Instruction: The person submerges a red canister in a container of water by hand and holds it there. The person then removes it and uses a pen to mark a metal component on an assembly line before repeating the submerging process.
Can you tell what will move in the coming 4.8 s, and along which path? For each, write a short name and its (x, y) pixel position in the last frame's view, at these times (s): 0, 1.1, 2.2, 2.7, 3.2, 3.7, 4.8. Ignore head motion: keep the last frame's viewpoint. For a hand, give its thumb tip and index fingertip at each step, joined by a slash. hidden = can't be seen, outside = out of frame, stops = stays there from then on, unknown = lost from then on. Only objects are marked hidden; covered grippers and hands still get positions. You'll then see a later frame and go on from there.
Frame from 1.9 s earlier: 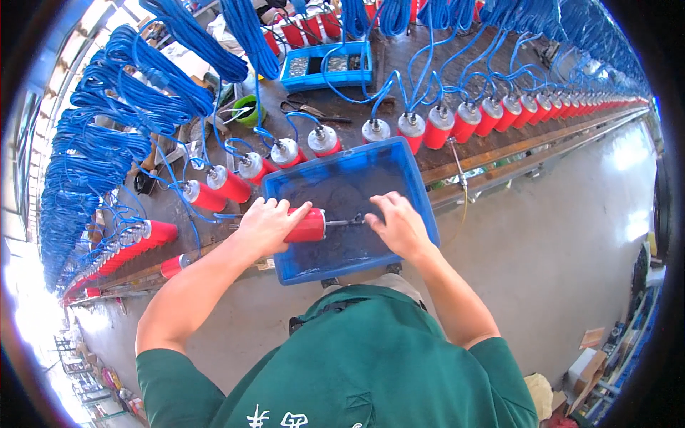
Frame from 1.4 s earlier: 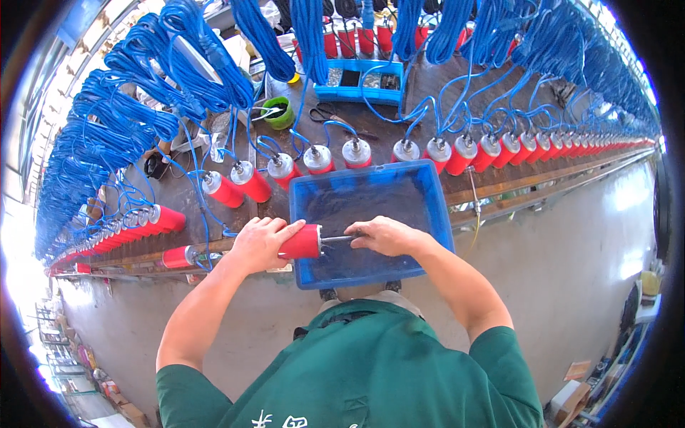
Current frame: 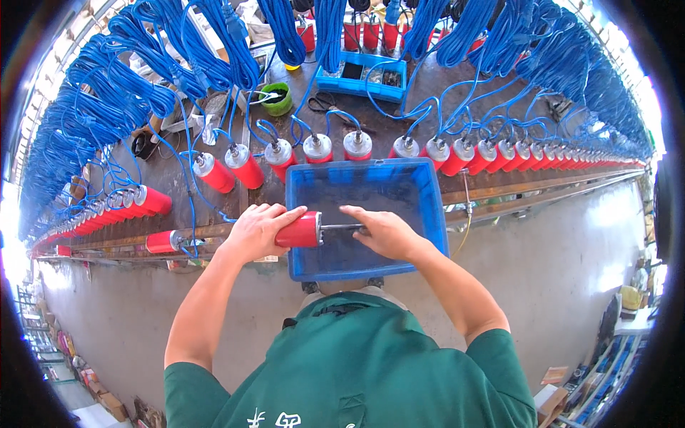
red canister with blue cable: (287, 229) (291, 231) (293, 231) (289, 228) (295, 226) (195, 216) (187, 188)
pen-like metal rod with T-handle: (345, 227) (339, 227) (343, 227) (336, 226) (347, 229) (398, 229) (381, 232)
left hand: (284, 249)/(303, 207) (288, 249)/(308, 208) (288, 249)/(309, 207) (285, 245)/(279, 204) (277, 223)/(277, 212) (197, 205)/(187, 204) (197, 179)/(176, 177)
right hand: (357, 232)/(348, 214) (339, 234)/(346, 228) (345, 236)/(350, 223) (315, 242)/(321, 215) (318, 246)/(326, 216) (375, 233)/(379, 223) (358, 229)/(362, 229)

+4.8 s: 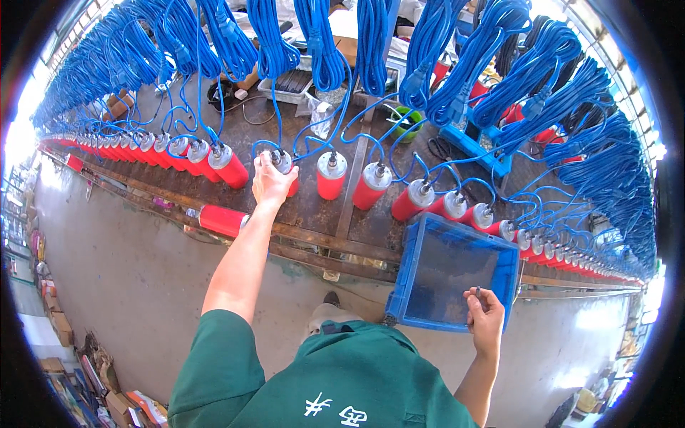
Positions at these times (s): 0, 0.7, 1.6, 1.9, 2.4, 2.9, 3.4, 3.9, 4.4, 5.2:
red canister with blue cable: (331, 175) (330, 176) (391, 271) (394, 276) (394, 273) (395, 273) (395, 272) (397, 273) (397, 272) (382, 265)
pen-like metal rod with T-handle: (478, 297) (467, 308) (462, 299) (456, 289) (451, 279) (448, 275) (449, 274) (451, 277) (448, 278) (444, 273)
left hand: (297, 168)/(269, 154) (345, 180)/(321, 154) (365, 253)/(366, 252) (367, 252)/(372, 253) (367, 253)/(373, 253) (369, 253)/(376, 254) (369, 253)/(375, 252) (372, 253)/(377, 252) (370, 252)/(373, 250) (353, 244)/(358, 239)
right hand: (473, 293)/(471, 292) (465, 311)/(464, 308) (469, 305)/(468, 301) (462, 296)/(461, 288) (455, 286)/(456, 277) (465, 278)/(459, 279) (469, 273)/(460, 291) (460, 282)/(460, 269) (455, 281)/(451, 273) (450, 280)/(450, 279)

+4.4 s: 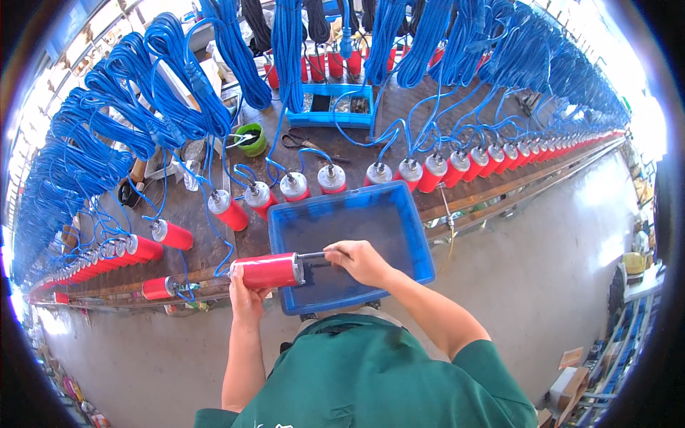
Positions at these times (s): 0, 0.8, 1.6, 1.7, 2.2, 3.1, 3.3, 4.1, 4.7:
metal air nozzle with yellow hose: (446, 209) (446, 209) (446, 209) (446, 209) (446, 209) (440, 204) (447, 203) (368, 258) (357, 261)
left hand: (235, 266)/(251, 261) (226, 265)/(241, 258) (246, 265)/(251, 257) (236, 259)/(250, 256) (227, 256)/(247, 255) (223, 266)/(235, 261) (225, 268)/(238, 262) (236, 266)/(252, 262) (237, 266)/(250, 261)
right hand: (327, 254)/(326, 248) (320, 257)/(331, 254) (318, 262)/(326, 248) (315, 249)/(325, 256) (318, 261)/(315, 237) (441, 210)/(444, 207) (442, 210)/(447, 207) (356, 228)/(349, 232) (347, 227)/(343, 233)

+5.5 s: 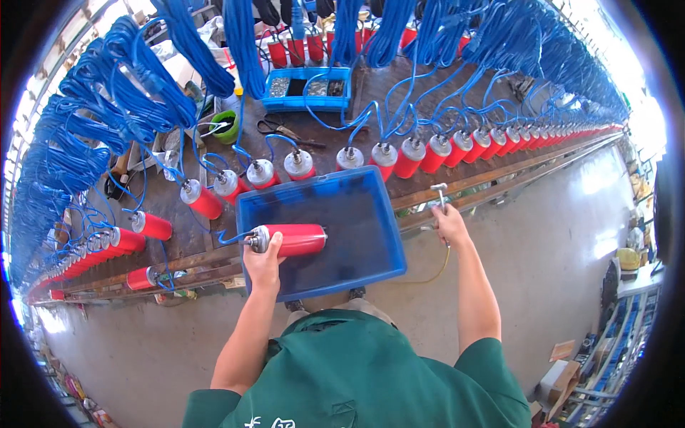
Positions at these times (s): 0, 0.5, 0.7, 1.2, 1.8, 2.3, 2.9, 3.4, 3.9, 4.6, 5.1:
red canister with blue cable: (289, 240) (303, 235) (302, 234) (302, 234) (302, 234) (302, 234) (302, 234) (302, 234) (302, 234) (302, 234) (309, 233)
pen-like metal rod with T-handle: (335, 229) (348, 218) stops
metal air nozzle with yellow hose: (443, 209) (432, 193) stops
left hand: (278, 233)/(265, 231) (283, 247)/(282, 243) (290, 258)/(283, 249) (291, 272)/(289, 269) (293, 270)/(292, 269) (295, 271)/(294, 270) (294, 271)/(293, 270) (294, 271)/(294, 269) (296, 271)/(294, 270) (313, 259)/(310, 238) (307, 246)/(314, 215)
right hand: (436, 203)/(435, 215) (431, 195)/(435, 192) (428, 206)/(428, 187) (413, 224)/(417, 215) (404, 238)/(404, 218) (404, 238)/(405, 218) (404, 238)/(405, 217) (403, 238)/(404, 218) (404, 238)/(404, 218) (403, 238)/(403, 218) (398, 240)/(400, 220)

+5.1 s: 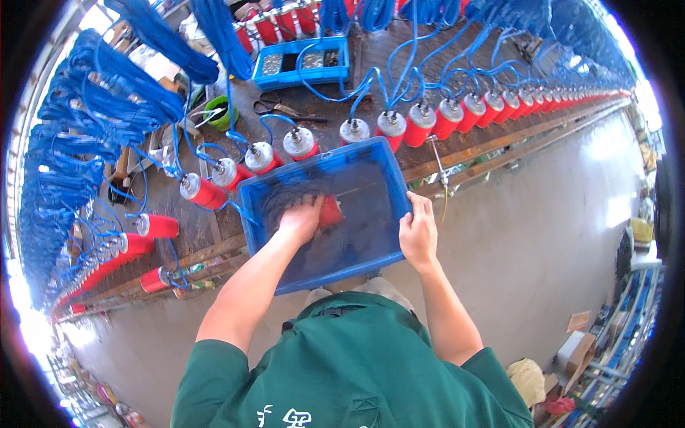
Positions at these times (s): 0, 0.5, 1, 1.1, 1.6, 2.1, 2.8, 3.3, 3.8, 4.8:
red canister with blue cable: (317, 214) (297, 212) (267, 228) (264, 236) (249, 254) stops
pen-like metal rod with T-handle: (355, 194) (349, 199) (330, 213) (325, 221) (299, 228) (314, 224) (302, 225) (300, 223) (303, 225) (294, 228)
left hand: (316, 228)/(319, 194) (291, 231)/(314, 189) (260, 249)/(287, 204) (261, 256)/(287, 212) (259, 268)/(269, 226) stops
right hand: (410, 215)/(411, 193) (402, 212)/(407, 191) (347, 217)/(351, 194) (330, 226)/(327, 208) (315, 237)/(312, 205) (321, 238)/(337, 234) (324, 231)/(309, 207) (321, 222)/(321, 225) (330, 231)/(303, 199) (298, 234)/(304, 222)

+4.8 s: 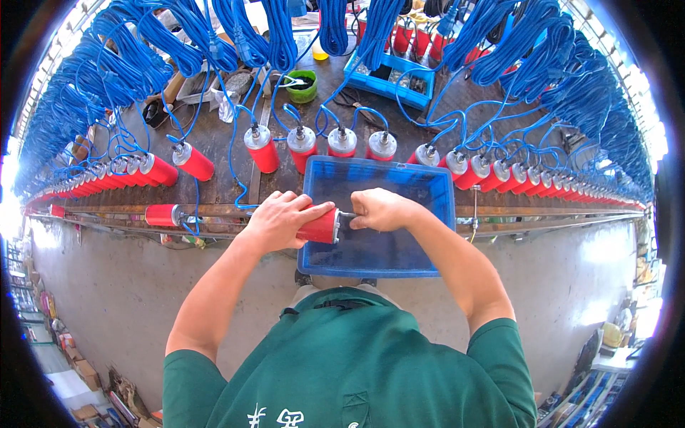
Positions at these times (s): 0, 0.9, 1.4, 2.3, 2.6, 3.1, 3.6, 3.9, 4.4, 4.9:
red canister with blue cable: (306, 224) (306, 223) (304, 220) (220, 162) (230, 158) (221, 158) stops
red canister with blue cable: (261, 149) (261, 149) (261, 149) (261, 149) (261, 149) (261, 149) (268, 148) (264, 168) (274, 211) (290, 221)
pen-like metal rod with T-handle: (354, 216) (361, 204) (349, 223) (412, 245) (415, 252) (411, 242) (409, 253) (406, 255) (389, 249) (372, 233)
left hand: (303, 239)/(333, 203) (303, 240)/(331, 203) (288, 234)/(256, 208) (233, 155)/(212, 145) (243, 151)/(221, 139) (237, 153)/(210, 141) (284, 150)/(259, 127) (275, 169)/(253, 153) (245, 197)/(246, 195) (260, 205)/(274, 207)
right hand: (353, 223)/(360, 214) (350, 211)/(361, 212) (326, 234)/(335, 217) (395, 241)/(399, 234) (400, 248)/(403, 241) (401, 243)/(403, 246) (407, 251)/(407, 248) (404, 268)/(403, 252) (395, 258)/(396, 250) (386, 245)/(380, 232)

